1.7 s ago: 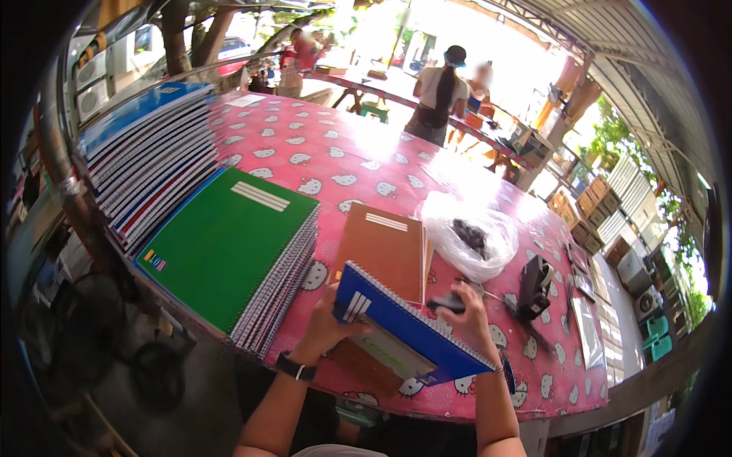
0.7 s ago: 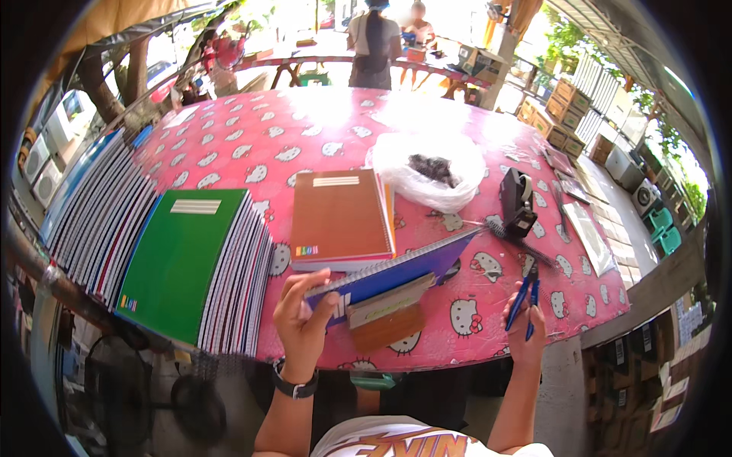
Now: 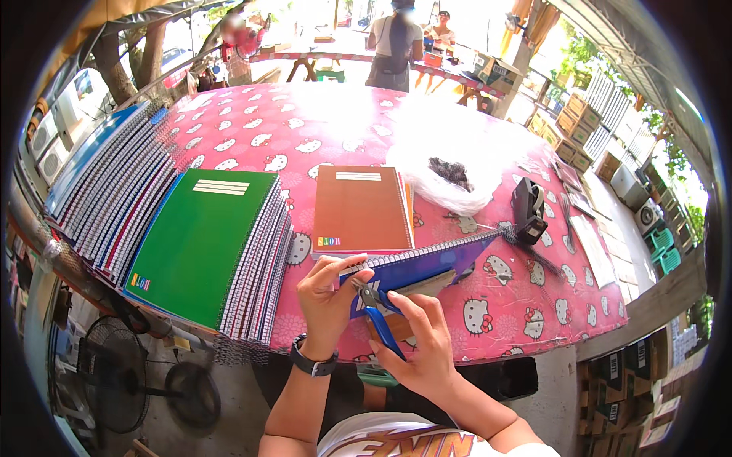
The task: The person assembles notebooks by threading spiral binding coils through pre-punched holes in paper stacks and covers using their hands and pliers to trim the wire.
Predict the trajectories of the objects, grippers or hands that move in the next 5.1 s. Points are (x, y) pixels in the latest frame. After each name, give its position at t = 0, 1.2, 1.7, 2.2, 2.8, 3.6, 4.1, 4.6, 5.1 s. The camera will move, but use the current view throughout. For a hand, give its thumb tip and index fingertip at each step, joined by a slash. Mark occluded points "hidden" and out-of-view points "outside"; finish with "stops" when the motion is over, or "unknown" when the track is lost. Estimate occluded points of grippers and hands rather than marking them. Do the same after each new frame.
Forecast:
blue spiral notebook: (417, 267) (185, 190) (192, 235) stops
brown notebook: (360, 208) (360, 208) (360, 208) (360, 208) (364, 209) (386, 183) (407, 250) (392, 215) (400, 250)
blue-handled pliers: (376, 314) (497, 306) (497, 306) (499, 304) (497, 304) (525, 304) stops
left hand: (371, 274)/(362, 255) (100, 254)/(103, 239) (147, 281)/(97, 260) (277, 254)/(261, 216) (398, 266)/(393, 241) (346, 189)/(334, 188) (365, 218)/(312, 178) (367, 268)/(351, 257) (364, 276)/(354, 263)
right hand: (378, 346)/(395, 295) (488, 316)/(503, 301) (486, 316)/(500, 301) (486, 318)/(500, 304) (486, 317)/(498, 304) (419, 294)/(440, 248) (488, 266)/(488, 242) (461, 253)/(458, 243) (450, 284)/(453, 277)

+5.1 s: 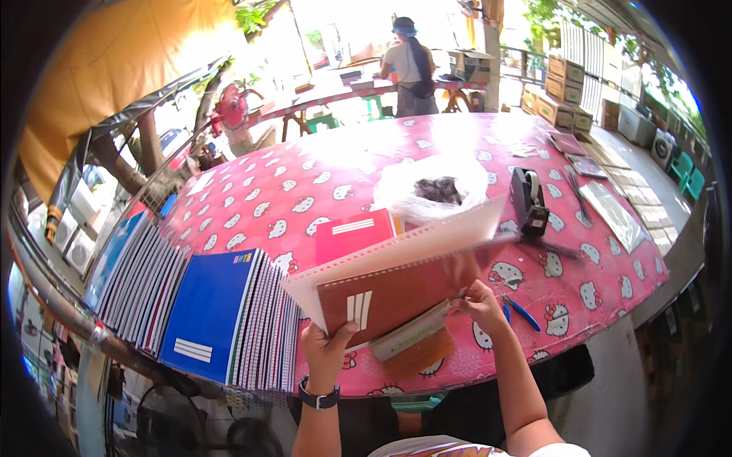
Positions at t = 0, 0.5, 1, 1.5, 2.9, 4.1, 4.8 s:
brown notebook: (395, 286) (396, 310) (383, 328) (380, 326) (386, 311) (434, 333) (384, 309)
black spiral binding coil: hidden hidden hidden (539, 248) (501, 327) hidden (498, 331)
left hand: (352, 321)/(343, 311) (343, 331)/(335, 324) (291, 297)/(294, 285) (452, 357)/(429, 315) (452, 328)/(457, 320) (433, 326)/(440, 317) (465, 323)/(458, 310)
right hand: (454, 305)/(458, 297) (455, 340)/(455, 335) (454, 347)/(455, 318) (525, 261)/(531, 254) (484, 331)/(481, 318) (491, 444)/(496, 438) (497, 343)/(492, 317)

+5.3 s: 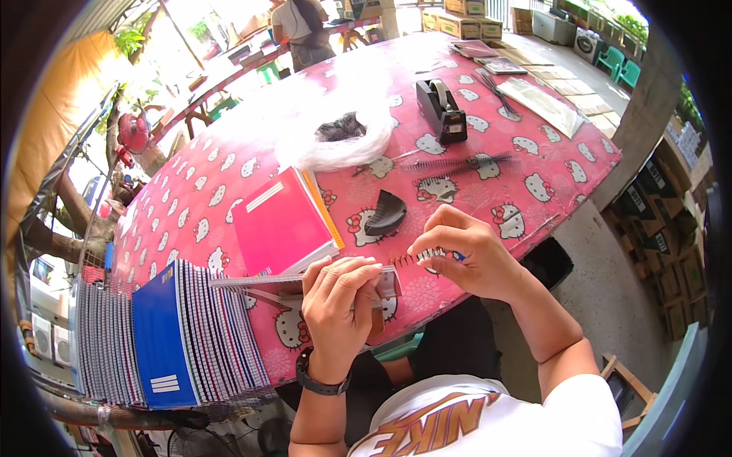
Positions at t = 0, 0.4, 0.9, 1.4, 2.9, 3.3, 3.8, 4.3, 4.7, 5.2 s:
brown notebook: (300, 286) (299, 286) (287, 289) (284, 282) (303, 292) (307, 287) (298, 298) (319, 282) stops
curved black rubber pad: (385, 214) (385, 214) (383, 216) (527, 336) (348, 232) (329, 244) (316, 246) (293, 249) (284, 257) (266, 254)
black spiral binding coil: (429, 256) (420, 276) hidden hidden (418, 269) (402, 265) (365, 272) (345, 272) (344, 267) (342, 267)
left hand: (373, 275)/(375, 268) (389, 281)/(388, 267) (403, 273)/(395, 263) (400, 267)/(392, 260) (350, 278)/(314, 253) (338, 279)/(298, 257) (268, 279)/(200, 276) (250, 281)/(224, 263) stops
right hand: (426, 263)/(414, 250) (417, 272)/(391, 242) (389, 233)/(380, 201) (557, 328)/(508, 335) (360, 241)/(351, 237) (342, 246)/(343, 232) (323, 252)/(323, 239) (308, 243)/(297, 244) (289, 249)/(279, 247) (268, 240)/(268, 236)

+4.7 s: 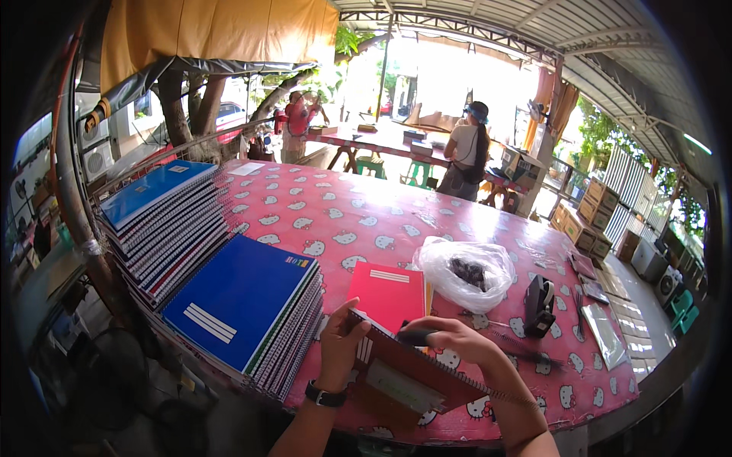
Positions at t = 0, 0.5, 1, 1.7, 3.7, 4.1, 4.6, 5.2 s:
brown notebook: (412, 366) (410, 364) (411, 365) (407, 367) (422, 352) (422, 351) (427, 351) (157, 143)
blue-handled pliers: (497, 398) (497, 398) (497, 398) (497, 398) (394, 379) (387, 387) (466, 383) (500, 394)
curved black rubber pad: (416, 336) (396, 322) (387, 313) (469, 358) (477, 357) stops
black spiral binding coil: (448, 370) (439, 369) (435, 362) (413, 354) (430, 333) (429, 334) (433, 340) (126, 56)
left hand: (366, 324)/(352, 298) (358, 323)/(351, 297) (354, 324)/(353, 302) (366, 365)/(358, 347) (377, 350)/(374, 341) (376, 356)/(374, 341) (381, 357)/(373, 344) (62, 180)/(65, 167)
right hand: (427, 334)/(408, 326) (410, 316)/(398, 311) (398, 308)/(385, 309) (471, 370)/(484, 347) (386, 410)/(407, 371) (382, 411)/(403, 375) (455, 403)/(469, 372) (490, 406)/(510, 390)

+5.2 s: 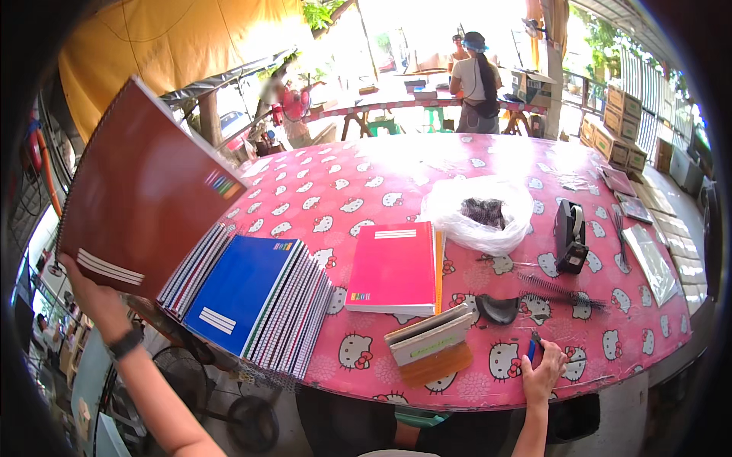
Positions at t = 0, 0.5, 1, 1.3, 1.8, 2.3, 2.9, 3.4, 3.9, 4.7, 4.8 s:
brown notebook: (143, 194) (256, 302) (234, 295) (242, 291) stops
black spiral binding coil: (86, 154) (273, 303) (266, 304) (265, 298) (271, 295) stops
left hand: (78, 257)/(80, 245) (286, 219)/(265, 226) (304, 265)/(301, 243) (300, 261)/(302, 244) (405, 310)/(426, 279) (409, 314)/(417, 293) (414, 308)/(412, 292) (413, 310)/(414, 295) (413, 302)/(412, 289) (415, 306)/(423, 299) (418, 307)/(424, 298)

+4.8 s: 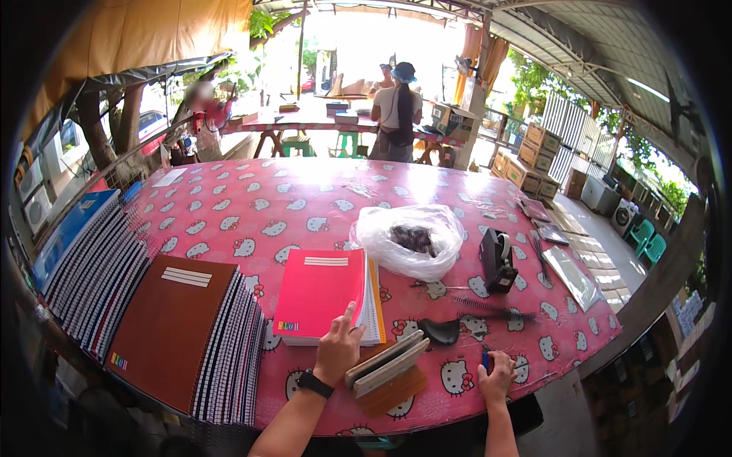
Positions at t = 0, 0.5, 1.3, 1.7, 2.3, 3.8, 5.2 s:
pink notebook: (321, 292) (321, 291) (320, 286) (316, 284) (389, 279) (348, 361) (359, 367)
left hand: (359, 336)/(364, 326) (357, 327)/(352, 323) (328, 298)/(323, 304) (301, 292)/(302, 301) (387, 338)/(361, 330) (270, 344)/(266, 320) (428, 393)/(431, 364)
right hand: (480, 368)/(491, 354) (483, 368)/(494, 353) (481, 366)/(492, 352) (481, 366)/(493, 351) (413, 341)/(427, 315) (433, 392)/(438, 351) (511, 288)/(511, 278)

